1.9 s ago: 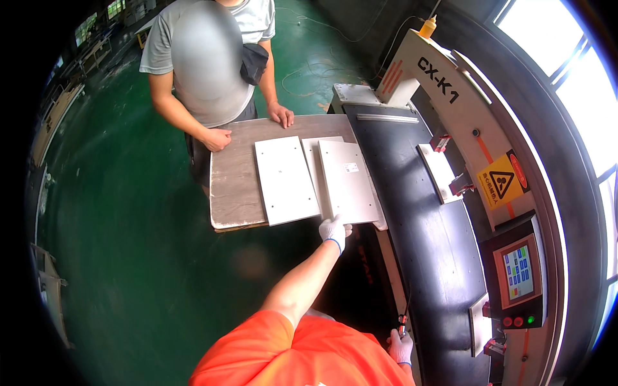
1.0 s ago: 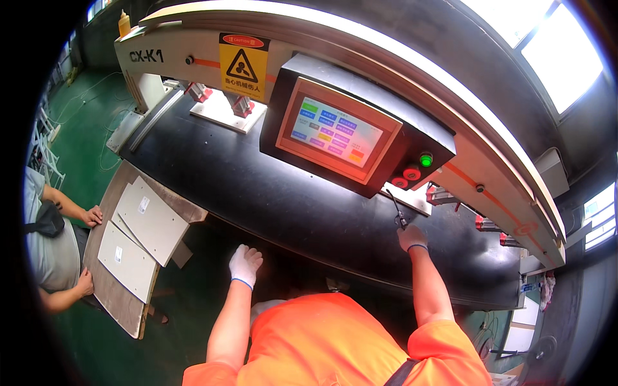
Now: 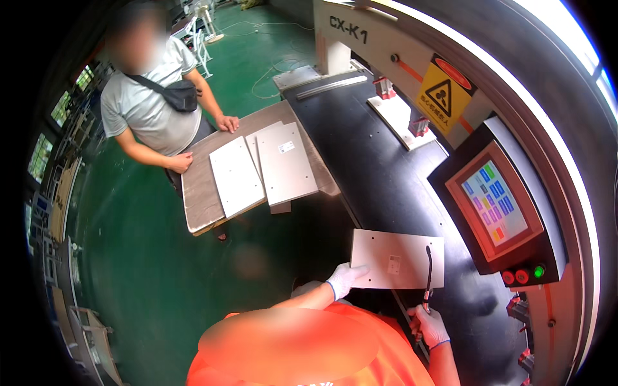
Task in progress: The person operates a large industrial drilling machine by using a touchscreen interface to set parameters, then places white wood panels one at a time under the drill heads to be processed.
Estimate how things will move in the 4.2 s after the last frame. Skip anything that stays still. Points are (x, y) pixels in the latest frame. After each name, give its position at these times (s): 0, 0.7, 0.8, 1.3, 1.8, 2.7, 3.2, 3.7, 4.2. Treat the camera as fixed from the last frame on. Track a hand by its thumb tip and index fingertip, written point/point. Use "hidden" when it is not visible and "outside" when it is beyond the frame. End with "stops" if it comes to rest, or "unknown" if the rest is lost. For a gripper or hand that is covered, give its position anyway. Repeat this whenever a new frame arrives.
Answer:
white drilled wood panel: (286, 163) (280, 162) (280, 161) (250, 181) (196, 210) (310, 197) (444, 309) (484, 299) (490, 285)
white drilled wood panel: (398, 260) (331, 183) (330, 179) (299, 165) (262, 168) (270, 153) stops
air blow gun with long nozzle: (427, 297) (359, 174) (356, 167) (320, 146) (288, 160) (379, 256) (433, 368) (467, 301) (487, 290)
left hand: (367, 268)/(369, 265) (281, 198)/(289, 202) (283, 195)/(289, 198) (242, 209)/(245, 207) (189, 251)/(193, 247) (271, 228)/(279, 224) (424, 276)/(423, 277) (392, 260)/(391, 251) (293, 287)/(292, 283)
right hand: (420, 306)/(412, 313) (350, 181)/(349, 185) (347, 174)/(346, 180) (317, 155)/(319, 164) (281, 170)/(285, 175) (369, 261)/(372, 272) (427, 363)/(422, 368) (464, 307)/(467, 311) (484, 293)/(491, 292)

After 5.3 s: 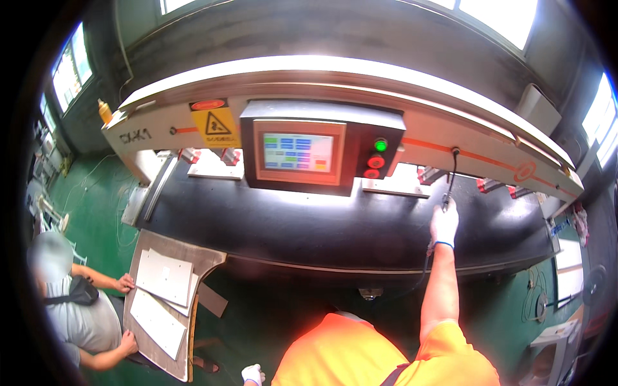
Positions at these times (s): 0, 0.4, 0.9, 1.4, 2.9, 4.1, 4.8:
air blow gun with long nozzle: (447, 200) (410, 227) (335, 254) (298, 265) (263, 225) stops
left hand: (259, 364)/(259, 365) (280, 340)/(280, 342) (294, 350)/(294, 351) (292, 361)/(294, 362) (263, 364)/(266, 366) (277, 369)/(282, 370) (273, 367)/(277, 369)
right hand: (441, 205)/(448, 198) (404, 235)/(404, 230) (332, 264)/(337, 266) (298, 278)/(302, 279) (259, 229)/(263, 239) stops

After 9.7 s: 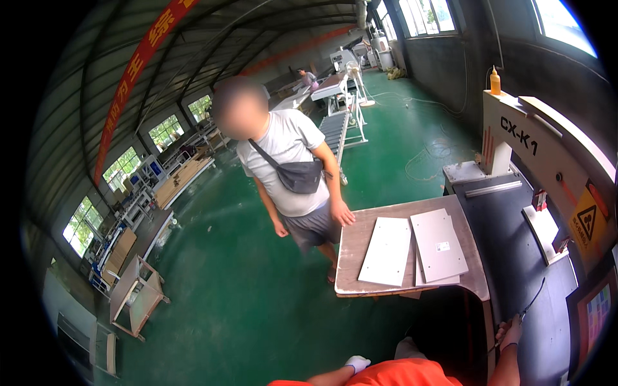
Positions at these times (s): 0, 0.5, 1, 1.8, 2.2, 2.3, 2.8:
left hand: (370, 360)/(366, 362) (370, 364)/(367, 364) (370, 354)/(369, 352) (363, 250)/(304, 216) (378, 249)/(319, 208) stops

